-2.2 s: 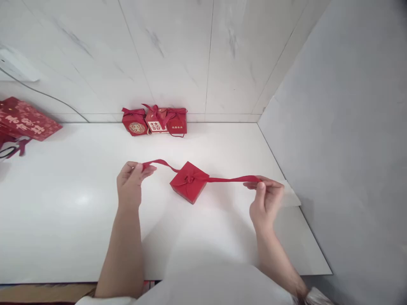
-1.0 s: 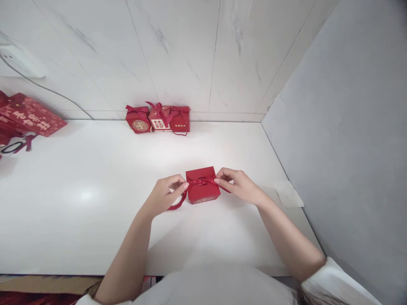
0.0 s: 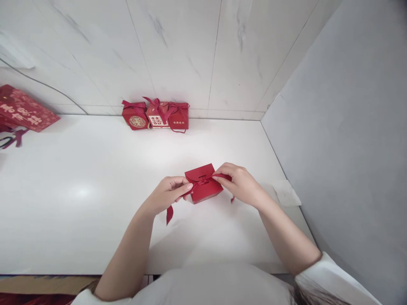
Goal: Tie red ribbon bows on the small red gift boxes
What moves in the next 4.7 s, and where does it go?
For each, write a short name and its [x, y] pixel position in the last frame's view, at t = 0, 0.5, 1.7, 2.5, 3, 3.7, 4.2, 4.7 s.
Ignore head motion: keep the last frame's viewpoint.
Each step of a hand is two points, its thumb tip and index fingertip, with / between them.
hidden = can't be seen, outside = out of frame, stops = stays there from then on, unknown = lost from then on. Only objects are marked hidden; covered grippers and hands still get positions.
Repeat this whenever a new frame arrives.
small red gift box with ribbon: [203, 183] [205, 184] [197, 191] [198, 197] [198, 197] [200, 186] stops
left hand: [192, 184]/[187, 197] [197, 181]/[190, 193] [179, 185]/[168, 196] [188, 199]/[181, 206] [193, 188]/[194, 195] [197, 175]/[198, 180] [196, 175]/[197, 175] [197, 180]/[197, 178]
right hand: [217, 176]/[214, 182] [215, 176]/[216, 182] [217, 180]/[227, 189] [221, 186]/[221, 191] [211, 185]/[211, 192] [207, 172]/[201, 175] [209, 171]/[203, 173] [204, 177]/[199, 179]

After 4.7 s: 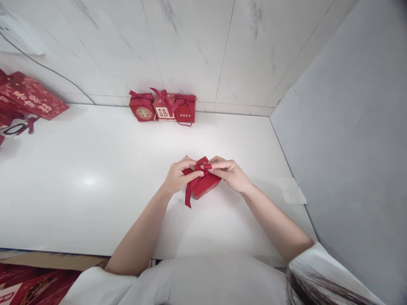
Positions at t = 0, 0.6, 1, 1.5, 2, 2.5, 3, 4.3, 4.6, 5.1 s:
left hand: [203, 172]/[202, 170] [203, 177]/[195, 174] [197, 172]/[198, 173] [186, 165]/[196, 168] [197, 183]/[189, 182] [194, 182]/[189, 184] [176, 184]/[170, 189] [184, 184]/[180, 186] [183, 181]/[178, 185] [191, 193]/[185, 195]
right hand: [210, 169]/[205, 171] [206, 172]/[206, 173] [208, 171]/[204, 167] [223, 156]/[217, 163] [215, 172]/[222, 178] [215, 172]/[220, 178] [222, 171]/[224, 179] [217, 163]/[215, 172] [221, 169]/[222, 176] [222, 173]/[223, 179]

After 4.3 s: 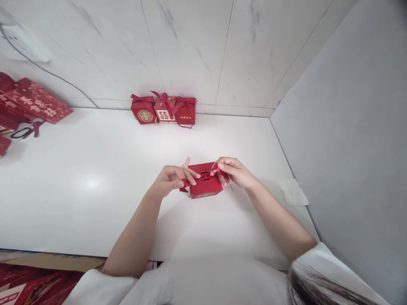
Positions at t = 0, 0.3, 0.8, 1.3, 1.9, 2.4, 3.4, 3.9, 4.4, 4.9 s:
left hand: [185, 185]/[181, 188] [184, 182]/[179, 186] [192, 194]/[186, 196] [190, 199]/[189, 202] [194, 171]/[203, 174] [197, 168]/[197, 177] [199, 168]/[200, 173] [199, 170]/[199, 167] [199, 174]/[205, 175] [200, 169]/[202, 177]
right hand: [218, 164]/[215, 173] [222, 170]/[223, 177] [223, 175]/[223, 180] [222, 173]/[224, 178] [220, 168]/[210, 169] [215, 167]/[214, 174] [210, 167]/[209, 164] [208, 172]/[209, 170] [207, 170]/[208, 164] [207, 176]/[205, 164]

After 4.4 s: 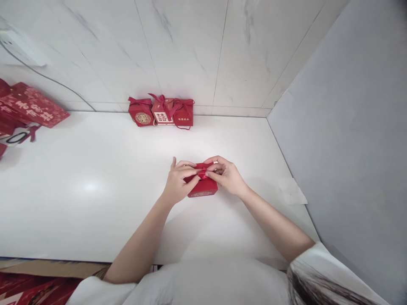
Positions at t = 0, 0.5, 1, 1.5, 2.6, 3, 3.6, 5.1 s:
small red gift box with ribbon: [202, 180] [201, 181] [202, 181] [201, 181] [198, 181] [196, 184] [205, 187] [204, 190]
left hand: [197, 176]/[203, 177] [198, 171]/[200, 179] [201, 175]/[201, 174] [199, 173]/[204, 170] [185, 184]/[176, 190] [182, 188]/[181, 189] [201, 184]/[201, 188] [204, 184]/[207, 172]
right hand: [205, 172]/[206, 165] [205, 178]/[203, 166] [204, 175]/[206, 175] [204, 177]/[202, 174] [214, 183]/[213, 188] [217, 187]/[216, 188] [216, 170]/[214, 177] [207, 183]/[203, 176]

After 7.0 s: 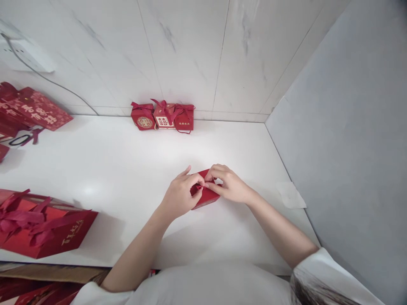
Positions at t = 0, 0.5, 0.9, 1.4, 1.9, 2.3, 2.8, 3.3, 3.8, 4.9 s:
small red gift box with ribbon: [203, 189] [203, 189] [202, 189] [201, 191] [202, 191] [202, 189] [206, 188] [205, 189] [205, 188] [206, 218]
left hand: [199, 186]/[202, 188] [197, 181]/[202, 182] [196, 181]/[194, 179] [199, 186]/[198, 184] [192, 188]/[189, 193] [183, 191]/[183, 195] [197, 193]/[201, 196] [202, 181]/[203, 181] [205, 184]/[204, 185] unknown
right hand: [206, 183]/[208, 186] [208, 182]/[205, 182] [205, 185]/[206, 184] [205, 188]/[206, 187] [210, 187]/[214, 188] [216, 184]/[219, 185] [217, 172]/[217, 179] [218, 184]/[215, 183] [217, 181]/[219, 183] [197, 209]/[183, 181]

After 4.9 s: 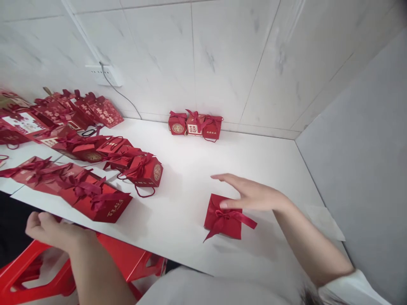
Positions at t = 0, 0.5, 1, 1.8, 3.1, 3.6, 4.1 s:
red hexagonal gift box with bow and gold lettering: [104, 202] [106, 199] [149, 188] [222, 143] [225, 128] stops
red hexagonal gift box with gold emblem and cord: [146, 171] [146, 171] [182, 161] [245, 143] [245, 130] stops
red gift box with gold lettering and cord: [129, 155] [129, 155] [141, 151] [156, 146] [156, 146] [160, 128] [165, 127]
red hexagonal gift box with gold emblem and bow: [119, 163] [119, 163] [119, 163] [119, 163] [132, 153] [140, 131] [150, 114]

